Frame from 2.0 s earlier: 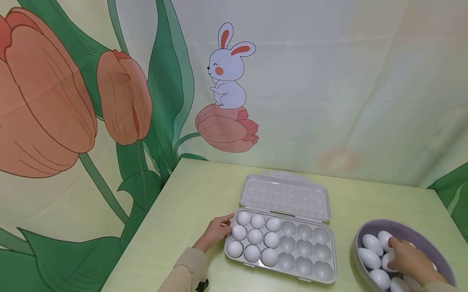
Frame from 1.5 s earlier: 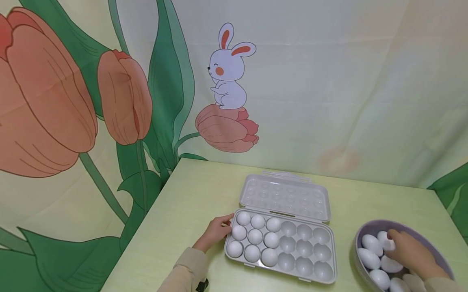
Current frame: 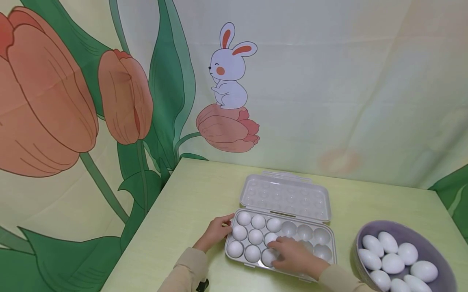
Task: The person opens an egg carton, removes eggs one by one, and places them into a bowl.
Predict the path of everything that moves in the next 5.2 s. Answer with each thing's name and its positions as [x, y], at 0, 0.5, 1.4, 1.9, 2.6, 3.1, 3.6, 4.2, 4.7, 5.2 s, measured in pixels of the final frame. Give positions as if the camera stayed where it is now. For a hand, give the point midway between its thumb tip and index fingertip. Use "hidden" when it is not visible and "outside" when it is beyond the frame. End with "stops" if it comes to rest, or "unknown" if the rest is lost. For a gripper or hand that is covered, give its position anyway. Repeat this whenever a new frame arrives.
white egg: [268, 257] [267, 258] [267, 257] [278, 245] [332, 228] [367, 235] [390, 245] [403, 257] [409, 263] [408, 264]
right hand: [261, 243] [260, 245] [259, 246] [268, 235] [315, 219] [345, 223] [365, 232] [378, 242] [382, 247] unknown

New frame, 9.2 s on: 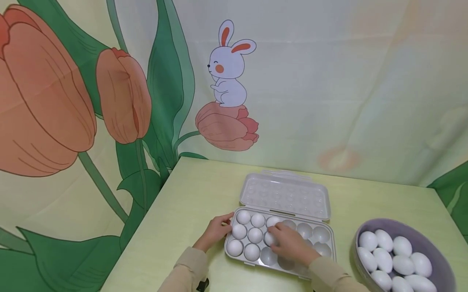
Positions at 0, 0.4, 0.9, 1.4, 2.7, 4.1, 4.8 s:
white egg: [270, 238] [269, 238] [272, 236] [300, 228] [388, 255] [394, 268] [394, 270]
right hand: [261, 227] [259, 228] [262, 225] [286, 216] [363, 240] [372, 253] [370, 255]

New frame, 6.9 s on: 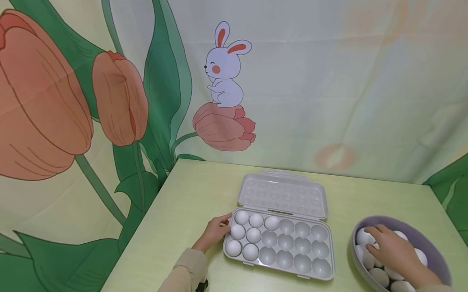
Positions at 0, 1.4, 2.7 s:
white egg: [271, 222] [270, 222] [283, 219]
right hand: [345, 230] [260, 214] [272, 211]

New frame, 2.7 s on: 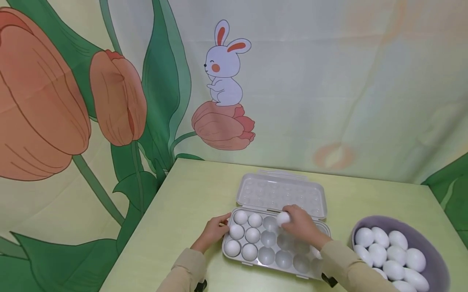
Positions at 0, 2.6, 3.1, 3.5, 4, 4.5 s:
white egg: [283, 218] hidden [415, 275] [414, 272] [414, 271] hidden

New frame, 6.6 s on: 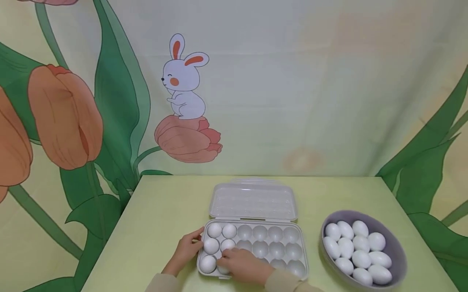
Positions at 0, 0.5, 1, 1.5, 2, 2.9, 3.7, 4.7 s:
white egg: [223, 266] [223, 266] [230, 260] [265, 237] [315, 227] [370, 238] [376, 244] [377, 247]
right hand: [221, 254] [219, 253] [225, 248] [255, 228] [297, 219] [347, 229] [353, 234] [341, 220]

